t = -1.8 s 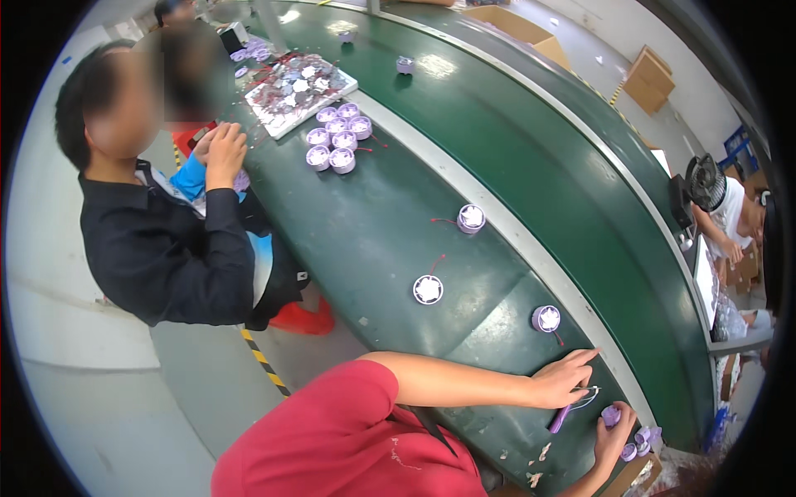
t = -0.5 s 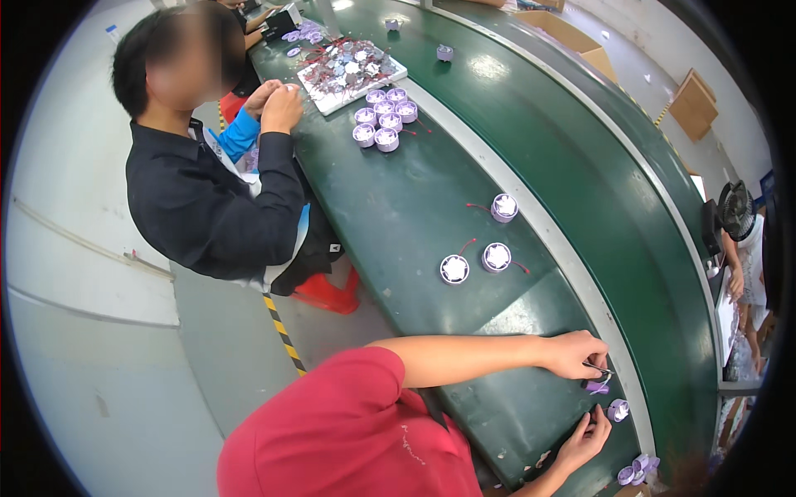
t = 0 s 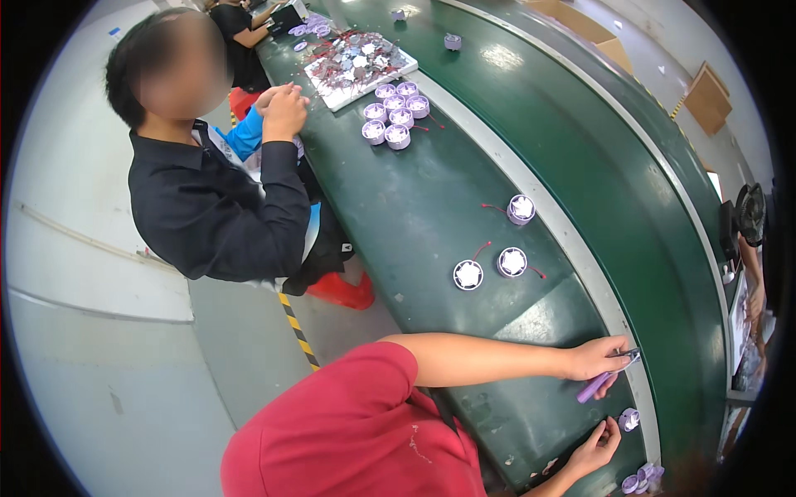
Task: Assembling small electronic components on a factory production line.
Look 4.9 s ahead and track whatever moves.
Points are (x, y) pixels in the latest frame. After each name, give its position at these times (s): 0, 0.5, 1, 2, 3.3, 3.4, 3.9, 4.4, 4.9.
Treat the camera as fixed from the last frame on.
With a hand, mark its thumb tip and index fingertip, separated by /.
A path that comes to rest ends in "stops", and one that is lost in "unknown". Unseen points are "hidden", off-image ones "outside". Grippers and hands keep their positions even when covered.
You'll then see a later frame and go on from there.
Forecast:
purple battery tester with white wires: (608, 374) (608, 398) (596, 400) (595, 400) (594, 400) (594, 400) (595, 400) (583, 403) (593, 404)
left hand: (626, 361)/(617, 365) (605, 403)/(604, 391) (592, 402)/(592, 390) (589, 399)/(591, 389) unknown
right hand: (605, 424)/(611, 420) (601, 424)/(609, 418) (592, 408)/(601, 406) (596, 406)/(605, 404) (594, 403)/(604, 407) (594, 403)/(604, 408) (595, 403)/(604, 407) (587, 405)/(594, 410) (594, 407)/(601, 409)

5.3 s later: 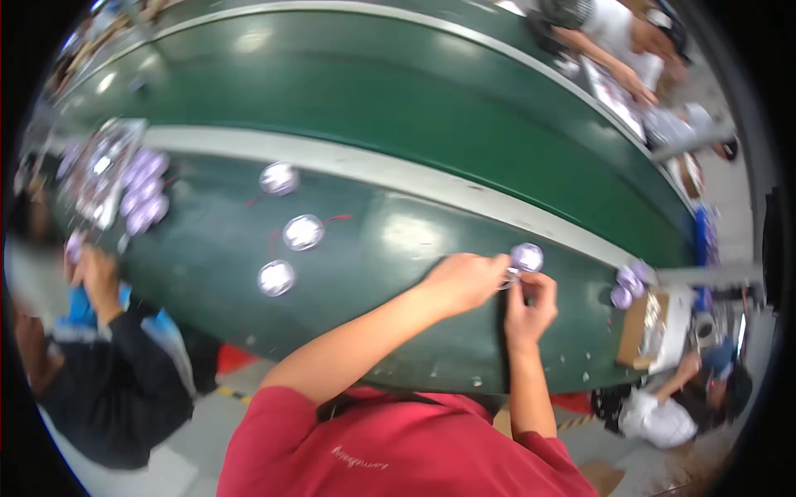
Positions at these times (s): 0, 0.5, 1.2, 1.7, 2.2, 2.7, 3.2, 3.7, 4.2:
purple battery tester with white wires: (507, 276) (521, 275) (535, 254) (538, 258) (516, 271) (507, 257) (488, 255) (468, 253) (473, 233)
purple fan motor unit: (526, 258) (526, 258) (567, 276) (318, 197) stops
purple fan motor unit: hidden hidden (253, 287) (253, 287) hidden hidden hidden outside (590, 321)
left hand: (503, 280)/(496, 269) (513, 275)/(505, 264) (533, 262)/(523, 250) (535, 268)/(524, 256) (520, 269)/(512, 261) (514, 261)/(504, 253) (485, 259)/(479, 247) (493, 254)/(487, 243) (480, 233)/(472, 231)
right hand: (517, 277)/(527, 275) (527, 277)/(536, 277) (568, 257)/(578, 244) (610, 249)/(608, 239) (608, 262)/(615, 250) unknown

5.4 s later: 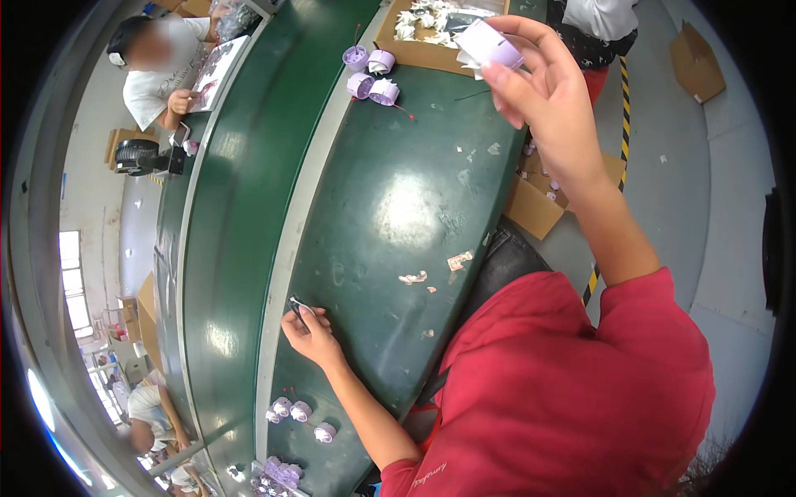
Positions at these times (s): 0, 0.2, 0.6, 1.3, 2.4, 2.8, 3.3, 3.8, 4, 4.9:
purple battery tester with white wires: (300, 309) (299, 310) (300, 306) (298, 311) (319, 298) (292, 309) (301, 286) (286, 302) (295, 292) (304, 282)
purple fan motor unit: (490, 48) (493, 53) (530, 66) (552, 168) hidden hidden hidden hidden hidden hidden
purple fan motor unit: (384, 92) (384, 92) (384, 92) (384, 92) (326, 275) (297, 304) (311, 278) (328, 234) (332, 242) (328, 235)
left hand: (303, 305)/(304, 310) (302, 304)/(303, 309) (302, 304)/(304, 308) (302, 303)/(304, 308) (329, 292)/(313, 291) (293, 308)/(287, 295) (302, 287)/(302, 278) (282, 300)/(290, 301) (292, 292)/(296, 293) (308, 285)/(305, 285)
right hand: (482, 75)/(492, 24) (490, 72)/(494, 31) (521, 75)/(539, 58) (562, 151)/(557, 150) (339, 274)/(315, 252) (316, 305)/(286, 287) (330, 291)/(300, 261) (344, 238)/(312, 234) (339, 247)/(325, 247) (322, 243)/(315, 242)

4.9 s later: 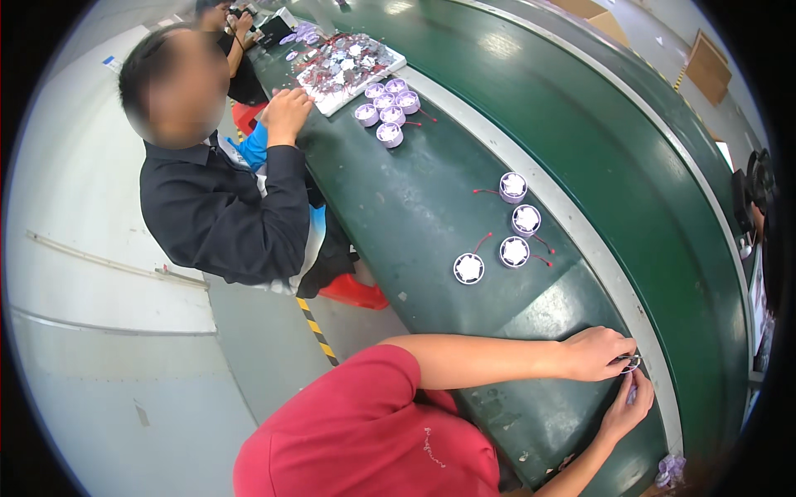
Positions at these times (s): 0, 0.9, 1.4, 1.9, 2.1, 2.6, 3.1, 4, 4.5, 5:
purple battery tester with white wires: (627, 360) (624, 369) (617, 360) (617, 364) (618, 363) (618, 362) (622, 376) (615, 366) stops

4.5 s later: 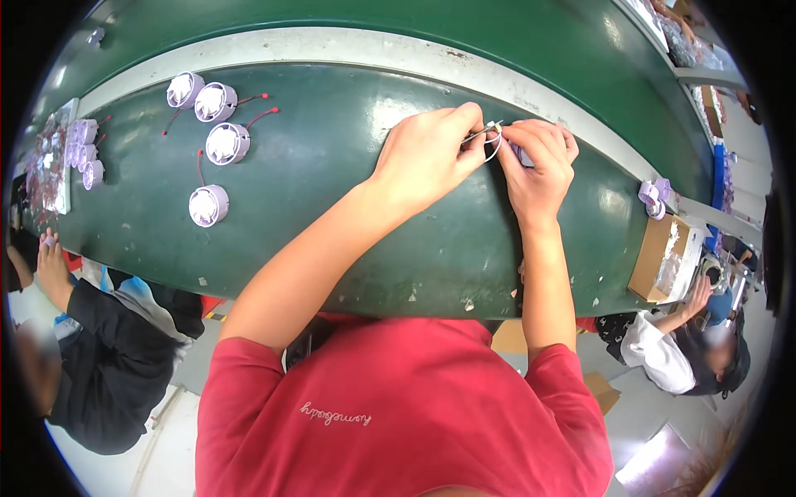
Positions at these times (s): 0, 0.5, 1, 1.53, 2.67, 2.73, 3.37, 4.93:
purple battery tester with white wires: (485, 135) (487, 134) (490, 135) (501, 140) (496, 138) (494, 138) (509, 107) (516, 121)
purple fan motor unit: (525, 155) (525, 154) (525, 156) (522, 159) (530, 157) (529, 158) (517, 178) (184, 131)
left hand: (478, 140)/(469, 132) (479, 139)/(468, 131) (481, 141)/(470, 131) (495, 145)/(477, 137) (489, 139)/(473, 133) (486, 140)/(470, 134) (508, 110)/(490, 107) (518, 124)/(501, 117)
right hand: (494, 135)/(504, 133) (494, 137)/(505, 134) (496, 138)/(505, 134) (512, 139)/(518, 131) (501, 139)/(511, 136) (501, 139)/(510, 136) (561, 161)/(574, 129) (649, 188)/(664, 187)

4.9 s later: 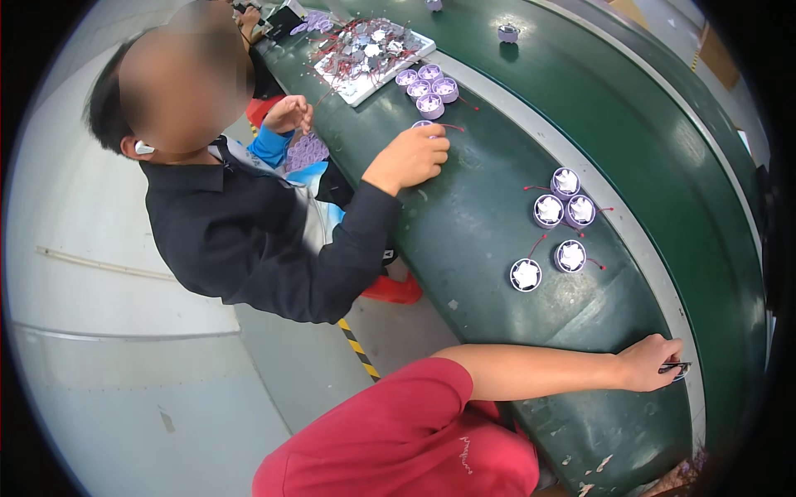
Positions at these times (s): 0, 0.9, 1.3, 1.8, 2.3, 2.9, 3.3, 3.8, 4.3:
purple battery tester with white wires: (674, 369) (662, 367) (653, 380) stops
left hand: (673, 371)/(669, 362) (663, 373)/(659, 363) (650, 382)/(650, 372) (649, 382)/(650, 372) (649, 385)/(650, 374) (646, 384)/(647, 372) stops
right hand: (689, 460)/(697, 464) (654, 428)/(665, 415) (643, 414)/(650, 408) (650, 390)/(657, 387) stops

